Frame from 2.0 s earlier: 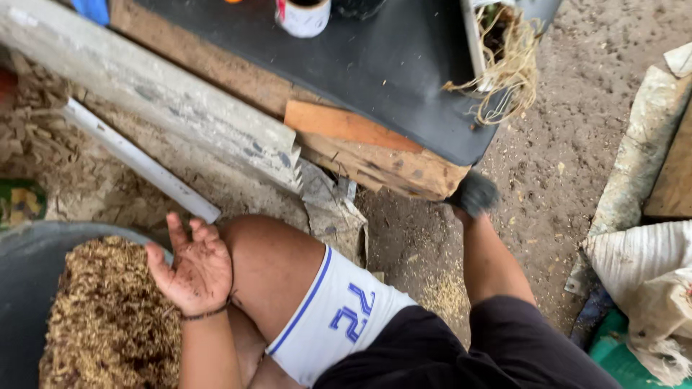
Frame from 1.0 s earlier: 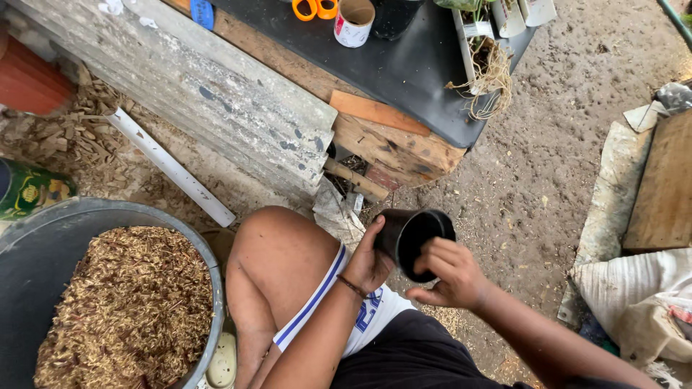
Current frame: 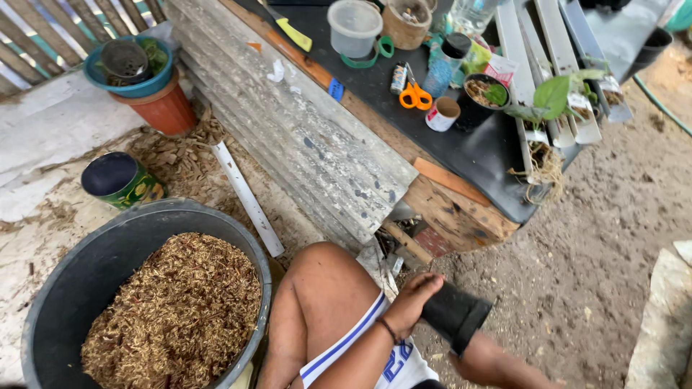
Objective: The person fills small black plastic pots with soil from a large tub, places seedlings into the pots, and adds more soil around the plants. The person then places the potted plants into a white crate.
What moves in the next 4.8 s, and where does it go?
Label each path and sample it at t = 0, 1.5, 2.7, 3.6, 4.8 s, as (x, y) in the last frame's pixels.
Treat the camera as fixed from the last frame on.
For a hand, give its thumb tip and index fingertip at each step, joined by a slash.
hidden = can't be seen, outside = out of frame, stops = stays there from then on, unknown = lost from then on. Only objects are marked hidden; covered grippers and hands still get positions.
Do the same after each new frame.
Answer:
small black plastic pot: (454, 314) (433, 283) (423, 259) (339, 250) (69, 368)
left hand: (439, 282)/(444, 279) (394, 261)/(405, 261) (382, 247)/(397, 242) (287, 259)/(304, 245) (113, 367)/(32, 379)
right hand: (456, 349)/(441, 315) (509, 296)/(502, 292) (483, 249)/(467, 241) (367, 287)/(363, 264) (176, 357)/(169, 330)

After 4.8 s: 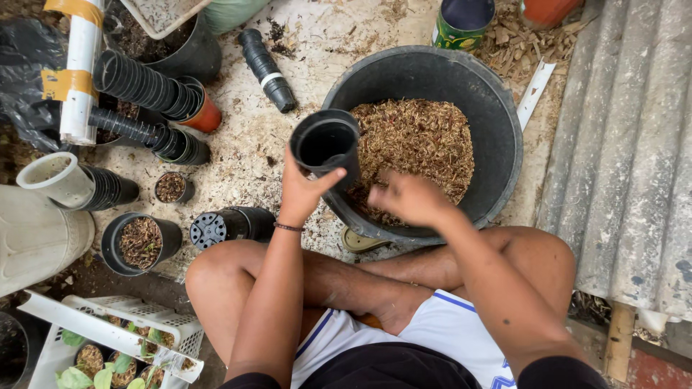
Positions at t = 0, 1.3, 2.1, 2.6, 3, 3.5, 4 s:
small black plastic pot: (327, 146) (331, 144) (337, 151) (337, 155) stops
left hand: (346, 173)/(307, 131) (356, 166)/(312, 150) (358, 170)/(315, 157) (357, 174)/(316, 161) stops
right hand: (372, 204)/(379, 178) (366, 203)/(364, 175) (402, 208)/(403, 200) (357, 218)/(358, 218) (400, 178)/(407, 171) (375, 224)/(371, 212) (345, 185)/(350, 186)

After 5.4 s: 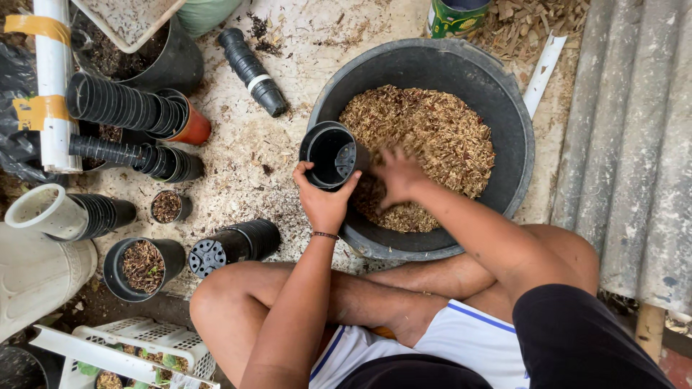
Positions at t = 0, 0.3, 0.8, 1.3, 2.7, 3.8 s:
small black plastic pot: (333, 156) (342, 157) (390, 178) (388, 185) (347, 198) (370, 198)
left hand: (358, 174)/(312, 165) (368, 181)/(322, 162) (390, 209)/(371, 177) (396, 217)/(370, 178) (335, 188)/(329, 177) (351, 172)/(344, 174)
right hand: (381, 209)/(372, 165) (417, 204)/(403, 175) (430, 162)/(431, 142) (394, 154)/(387, 148) (379, 157)/(379, 176) (494, 185)/(495, 152)

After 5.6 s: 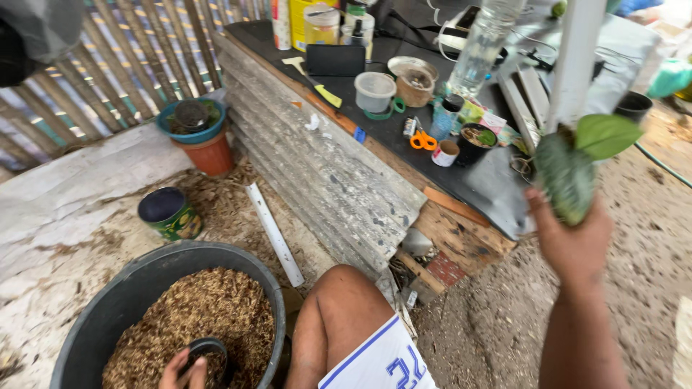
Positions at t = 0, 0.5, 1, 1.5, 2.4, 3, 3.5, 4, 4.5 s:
seedling with white support pole: (573, 119) (187, 230) (101, 300) (141, 322) (142, 338) (153, 340) (157, 339) (163, 338) (152, 353)
right hand: (529, 192)/(547, 183) (246, 300)/(250, 256) (180, 371)/(176, 324) (194, 348)/(182, 333) (205, 363)/(191, 347) (197, 360)/(187, 341) (202, 360)/(187, 339) (207, 361)/(189, 340) (208, 365)/(190, 346)

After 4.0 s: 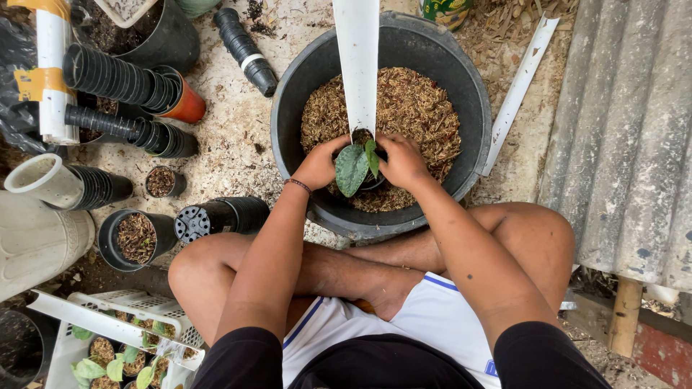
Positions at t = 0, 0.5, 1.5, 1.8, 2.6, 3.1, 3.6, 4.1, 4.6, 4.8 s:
seedling with white support pole: (361, 117) (349, 123) (351, 128) (355, 132) (365, 130) (362, 131) (366, 130) (358, 133) (364, 133) (366, 134)
left hand: (347, 166)/(355, 138) (353, 170)/(355, 136) (351, 174)/(352, 143) (352, 176)/(353, 142) (355, 185)/(355, 141) (357, 184)/(358, 146) (356, 182)/(357, 147) (345, 161)/(358, 138) (337, 164)/(357, 139) (340, 164)/(358, 141)
right hand: (378, 162)/(376, 134) (376, 166)/(373, 140) (370, 164)/(370, 139) (372, 163)/(369, 140) (378, 166)/(376, 142) (377, 169)/(376, 142) (376, 169)/(376, 136) (374, 165)/(373, 136) (397, 212)/(397, 156) (395, 219)/(401, 167)

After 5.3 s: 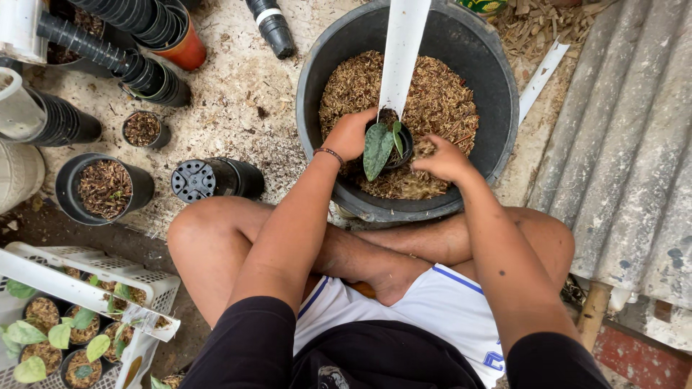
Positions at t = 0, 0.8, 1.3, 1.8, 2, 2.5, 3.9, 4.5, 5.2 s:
seedling with white support pole: (391, 102) (389, 98) (387, 97) (385, 96) (388, 96) (383, 97) (384, 89) (385, 93) (386, 100)
left hand: (370, 130)/(382, 109) (374, 134)/(381, 110) (379, 137)/(382, 110) (375, 136)/(381, 107) (378, 136)/(382, 107) (379, 136)/(380, 105) (384, 147)/(379, 113) (383, 153)/(379, 112) (379, 150)/(383, 113)
right hand: (411, 166)/(424, 137) (402, 158)/(405, 153) (398, 165)/(395, 154) (401, 146)/(402, 123) (400, 142)/(398, 121) (401, 171)/(415, 129) (393, 160)/(399, 150) (405, 151)/(409, 127) (387, 177)/(392, 162)

